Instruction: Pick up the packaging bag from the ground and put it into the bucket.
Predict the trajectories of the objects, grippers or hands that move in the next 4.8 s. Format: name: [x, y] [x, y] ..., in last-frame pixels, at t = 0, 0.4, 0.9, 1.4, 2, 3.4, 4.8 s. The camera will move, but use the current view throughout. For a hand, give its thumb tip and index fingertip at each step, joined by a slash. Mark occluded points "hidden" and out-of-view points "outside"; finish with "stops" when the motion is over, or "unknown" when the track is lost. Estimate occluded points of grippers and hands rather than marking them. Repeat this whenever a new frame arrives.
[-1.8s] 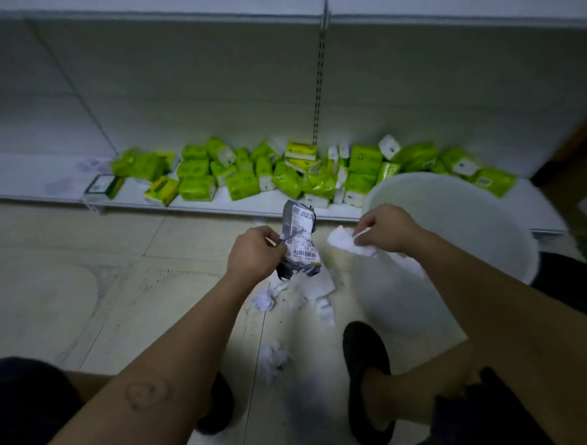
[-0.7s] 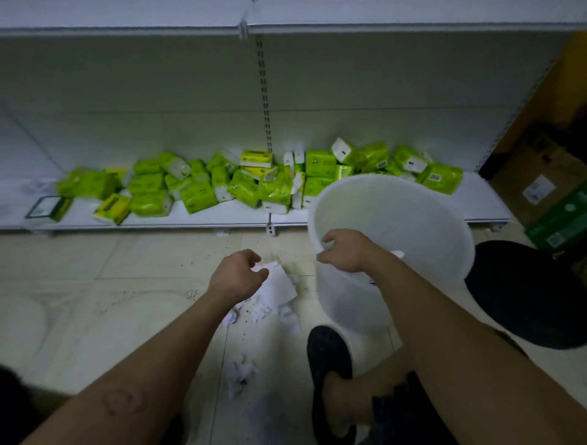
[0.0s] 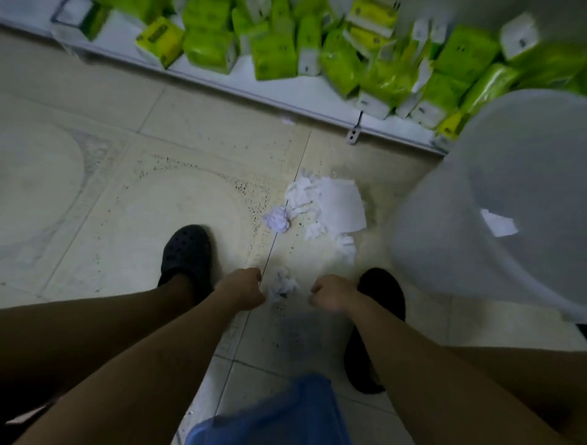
crumpled white tissue wad: [281, 284] [277, 282] [269, 261] [331, 189] [477, 195] hidden hidden
torn white tissue wad: hidden hidden [310, 261] [403, 230] [504, 236] hidden hidden
small gray scrap: hidden hidden [301, 264] [351, 253] [461, 228] [375, 337] [327, 303]
left hand: [266, 294]/[260, 277] [275, 289]/[271, 276] [266, 255]/[264, 255] [331, 201]/[320, 198] [476, 209]/[465, 205] [414, 236]/[395, 204] [280, 276]/[276, 280]

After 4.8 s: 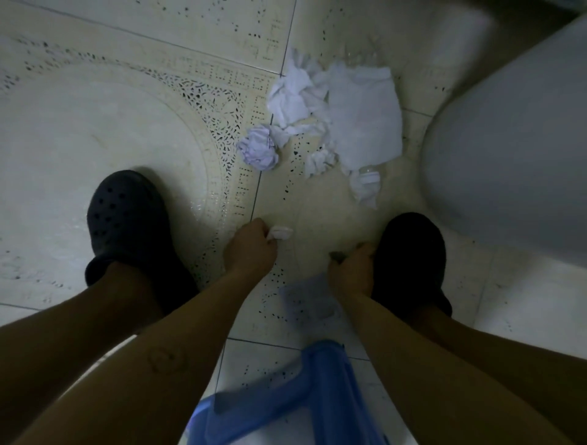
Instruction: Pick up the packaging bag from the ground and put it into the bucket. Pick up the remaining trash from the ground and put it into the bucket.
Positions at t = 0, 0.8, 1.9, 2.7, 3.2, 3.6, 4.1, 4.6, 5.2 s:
small white paper scrap: [280, 233] outside hidden hidden hidden hidden hidden hidden hidden
clear plastic wrapper: [310, 299] [310, 299] [310, 299] [318, 302] [312, 290] [278, 225] [547, 107] outside hidden
small folded tissue piece: [365, 188] [365, 188] [365, 188] [365, 188] [344, 213] [324, 246] outside hidden hidden
left hand: [273, 234]/[268, 239] outside [490, 332]/[443, 252] [306, 302]/[315, 263] [290, 298]/[299, 282] [269, 236]/[262, 233] [554, 144]/[494, 119] unknown
right hand: [336, 256]/[350, 254] outside outside [339, 248]/[348, 219] [332, 240]/[341, 209] [318, 260]/[324, 244] outside unknown

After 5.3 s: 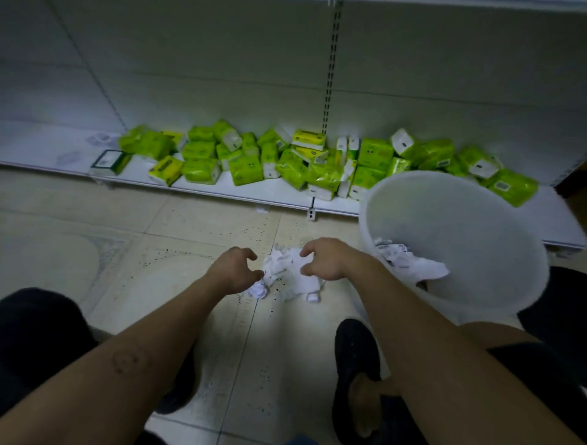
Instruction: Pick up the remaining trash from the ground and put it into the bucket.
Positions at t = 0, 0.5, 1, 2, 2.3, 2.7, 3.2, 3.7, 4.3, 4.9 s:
crumpled paper ball: [258, 290] [258, 290] [259, 293] [280, 227] [375, 212] hidden hidden hidden hidden hidden
small crumpled tissue bit: [286, 291] [286, 291] [288, 297] [344, 224] [428, 230] hidden hidden hidden hidden hidden
clear plastic bottle with red label: [313, 283] [313, 283] [313, 283] [313, 283] [313, 283] [313, 283] [313, 283] [313, 283] [308, 265] [305, 276]
flat white tissue sheet: [303, 277] [303, 277] [303, 277] [303, 277] [303, 277] [303, 277] [303, 277] [303, 277] [303, 277] [279, 291]
left hand: [263, 272]/[254, 257] [253, 307]/[249, 298] [262, 309]/[266, 299] [281, 235]/[279, 215] [382, 218]/[380, 192] [407, 250]/[393, 215] [279, 257]/[265, 235] [263, 284]/[256, 269] [270, 289]/[268, 284] [264, 302]/[265, 307]
right hand: [302, 268]/[300, 251] [275, 317]/[280, 309] [275, 315]/[280, 311] [336, 224]/[343, 221] [428, 224]/[428, 224] [432, 249]/[445, 217] [311, 254]/[314, 227] [305, 284]/[313, 278] [297, 274]/[311, 272] [291, 288]/[313, 284]

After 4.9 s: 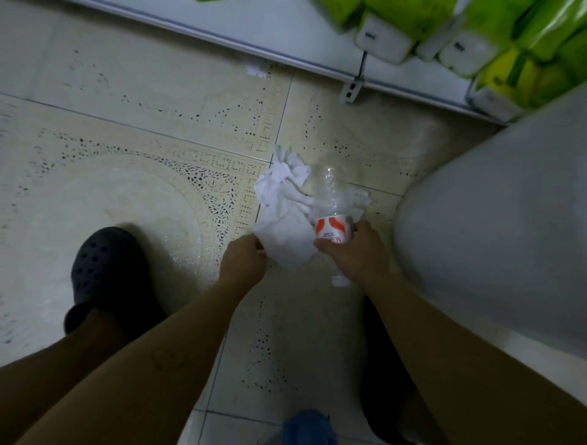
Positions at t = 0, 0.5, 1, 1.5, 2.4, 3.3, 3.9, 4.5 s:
clear plastic bottle with red label: [332, 216] [356, 228] outside outside hidden hidden hidden hidden
flat white tissue sheet: [286, 231] [220, 238] [246, 374] [291, 422] [291, 422] [233, 214] [231, 265] hidden
thin wrinkled white tissue: [358, 200] [358, 200] [358, 200] [358, 200] [358, 200] [332, 212] [319, 258] outside
left hand: [262, 249]/[264, 254] [176, 246]/[180, 245] [182, 322]/[169, 286] outside [349, 276]/[323, 228] [251, 266]/[249, 234] [225, 255]/[234, 251] unknown
right hand: [312, 241]/[344, 227] [324, 276]/[383, 230] outside outside [566, 290]/[558, 206] [310, 264]/[307, 237] [337, 259]/[338, 241] unknown

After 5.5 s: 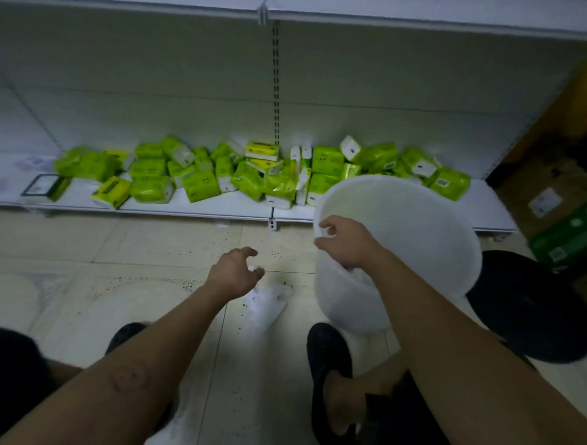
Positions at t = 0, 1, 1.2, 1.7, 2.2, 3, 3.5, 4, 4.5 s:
crumpled white tissue: [260, 295] [260, 295] [260, 295] [260, 295] [260, 295] [260, 295] [260, 295] [240, 297] [233, 271]
torn white tissue piece: hidden [238, 287] [235, 303] [210, 303] [281, 253] hidden hidden hidden hidden
torn white tissue piece: [265, 315] [261, 305] [257, 327] [263, 292] [352, 239] hidden hidden hidden hidden
twisted white tissue strip: [280, 292] [280, 292] [280, 292] [280, 292] [280, 292] [280, 292] [280, 292] [269, 305] [266, 273]
left hand: [263, 268]/[255, 251] [236, 303]/[238, 292] [230, 308]/[233, 309] [212, 288]/[209, 279] [282, 238]/[281, 238] [277, 261]/[273, 245] [237, 293]/[235, 285] [236, 308]/[242, 300] [233, 267]/[228, 268]
right hand: [314, 240]/[319, 224] [257, 322]/[257, 311] [261, 330]/[263, 329] [263, 292]/[261, 284] [351, 230]/[355, 228] [316, 241]/[317, 229] [258, 294]/[261, 297] [266, 317]/[259, 302] [270, 274]/[260, 274]

